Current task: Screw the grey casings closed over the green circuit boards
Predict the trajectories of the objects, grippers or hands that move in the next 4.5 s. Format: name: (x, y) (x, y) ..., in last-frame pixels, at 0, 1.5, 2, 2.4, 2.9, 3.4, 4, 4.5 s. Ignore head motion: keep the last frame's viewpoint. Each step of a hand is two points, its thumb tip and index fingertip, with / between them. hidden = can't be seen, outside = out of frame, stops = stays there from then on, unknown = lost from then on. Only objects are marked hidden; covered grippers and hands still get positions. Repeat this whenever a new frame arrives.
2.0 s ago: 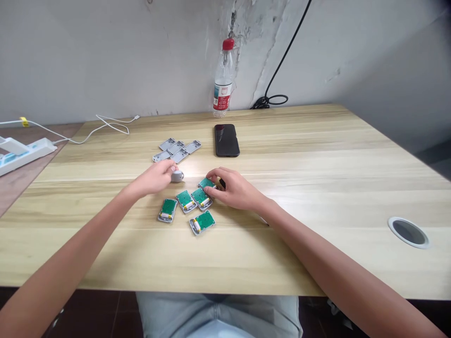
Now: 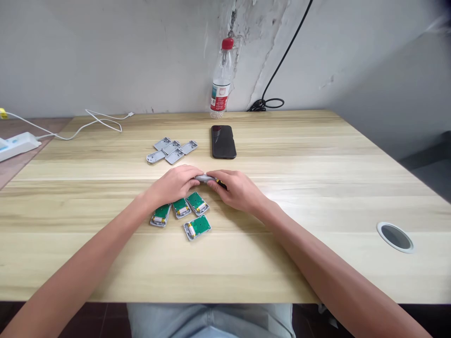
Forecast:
black and yellow screwdriver: (229, 190) (240, 191) (237, 188) (245, 183) (239, 188) (234, 188) stops
grey casing cover: (204, 177) (209, 174) (210, 180) (210, 171) (202, 178) (199, 185) (206, 182) (206, 183)
casing half with green circuit board: (204, 180) (208, 177) (210, 183) (209, 175) (202, 182) (199, 190) (206, 185) (206, 186)
left hand: (198, 181)/(205, 180) (209, 185)/(207, 174) (205, 187)/(206, 190) (209, 181)/(203, 176) (208, 189)/(210, 183) (210, 192)/(199, 182) (168, 172)/(169, 176) (203, 176)/(204, 185)
right hand: (209, 182)/(205, 180) (210, 177)/(211, 183) (207, 183)/(202, 181) (212, 181)/(211, 177) (211, 184)/(208, 188) (205, 192)/(203, 178) (213, 188)/(207, 183) (210, 191)/(208, 171)

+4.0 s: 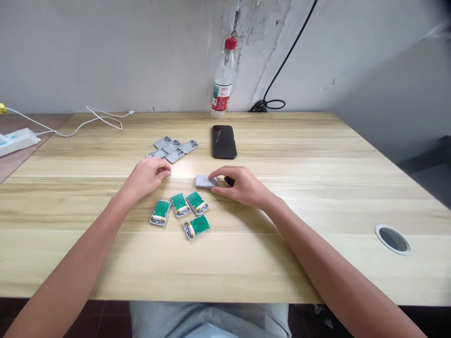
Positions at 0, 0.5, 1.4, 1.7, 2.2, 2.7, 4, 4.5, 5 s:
black and yellow screwdriver: (236, 186) (233, 185) (232, 187) (233, 187) (244, 156) (223, 150) (209, 152) (220, 156) (216, 156)
left hand: (168, 171)/(169, 175) (203, 176)/(204, 184) (210, 183)/(210, 184) (210, 184)/(210, 182) (209, 187)/(212, 185) (208, 185)/(213, 186) stops
right hand: (213, 188)/(208, 182) (210, 191)/(209, 171) (210, 191)/(208, 176) (209, 192)/(206, 176) (265, 91)/(247, 136) (225, 106)/(225, 140) (202, 156)/(199, 155) (215, 161)/(216, 163) (207, 160)/(215, 156)

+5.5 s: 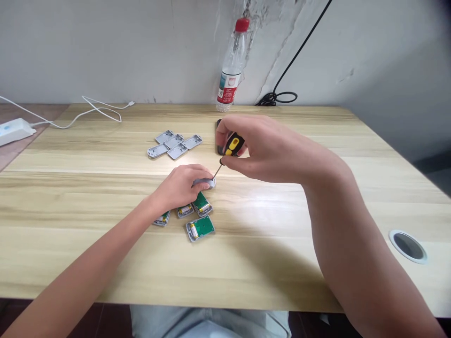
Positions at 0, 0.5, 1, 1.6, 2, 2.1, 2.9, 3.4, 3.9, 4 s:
right hand: (228, 157)/(225, 152) (227, 160)/(231, 159) (227, 157)/(225, 154) (214, 160)/(217, 154) (218, 155)/(212, 143) (215, 158)/(216, 149) (221, 161)/(219, 160) (215, 154)/(227, 153) (218, 161)/(221, 152) (216, 161)/(222, 152)

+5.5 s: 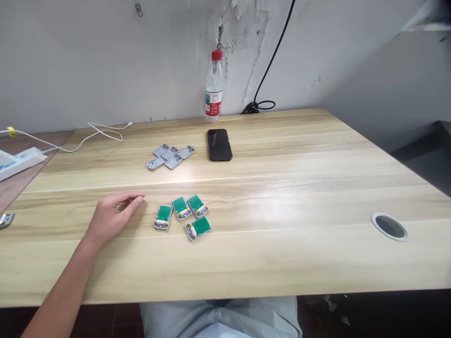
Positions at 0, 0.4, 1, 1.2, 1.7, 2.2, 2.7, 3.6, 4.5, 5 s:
black and yellow screwdriver: hidden hidden (255, 220) (230, 207) (193, 166) (201, 175) (200, 177) (198, 181) (199, 179) (201, 170)
grey casing cover: (173, 161) (173, 161) (173, 161) (173, 161) (175, 163) (178, 175) (184, 173) (174, 185) (177, 180) (179, 173)
casing half with green circuit board: (6, 221) (6, 221) (109, 216) (122, 215) (171, 194) (174, 192) (174, 192) (175, 191) (179, 184) (180, 177)
casing half with green circuit board: (163, 217) (163, 217) (163, 217) (163, 217) (172, 222) stops
casing half with green circuit board: (181, 208) (181, 208) (181, 208) (181, 208) (189, 207) stops
casing half with green circuit board: (197, 207) (197, 207) (197, 207) (197, 207) (207, 204) stops

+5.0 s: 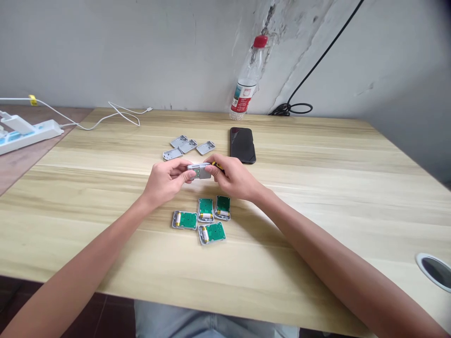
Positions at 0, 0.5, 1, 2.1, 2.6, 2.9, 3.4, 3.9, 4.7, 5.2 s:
black and yellow screwdriver: (224, 169) (227, 170) (237, 165) (228, 173) (225, 179) (224, 179) (224, 177) (225, 172) (230, 152) (224, 157)
grey casing cover: (199, 168) (200, 167) (197, 172) (199, 180) (197, 181) (196, 183) (196, 182) (196, 182) (199, 188) (199, 188)
casing half with green circuit board: (199, 173) (201, 172) (197, 175) (199, 184) (200, 184) (199, 186) (199, 185) (198, 185) (201, 190) (201, 190)
left hand: (199, 173)/(194, 168) (199, 175)/(194, 170) (187, 176)/(192, 179) (193, 186)/(194, 187) (197, 187)/(193, 188) (197, 187)/(193, 189) (197, 188)/(194, 189) (197, 187)/(205, 181) (202, 191)/(212, 188) (202, 190)/(211, 187)
right hand: (205, 168)/(204, 172) (206, 174)/(211, 173) (221, 163)/(216, 163) (213, 176)/(207, 180) (213, 176)/(206, 179) (214, 179)/(207, 182) (213, 178)/(205, 182) (207, 177)/(206, 175) (232, 100)/(235, 137) (220, 111)/(226, 144)

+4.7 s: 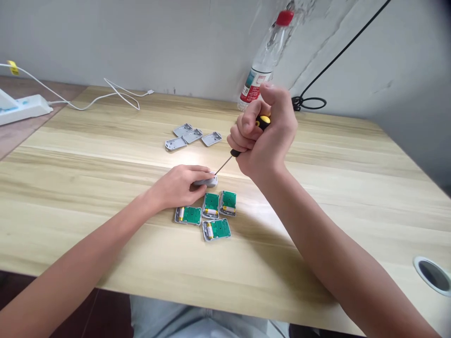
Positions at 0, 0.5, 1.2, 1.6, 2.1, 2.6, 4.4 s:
black and yellow screwdriver: (245, 143) (237, 149) (222, 152) (229, 152) (235, 154) (235, 152) (233, 151)
right hand: (256, 79)/(252, 125) (239, 92)/(242, 133) (215, 159)/(211, 150) (220, 159)/(217, 157) (225, 156)/(228, 159) (228, 154)/(226, 161) (227, 157)/(221, 151)

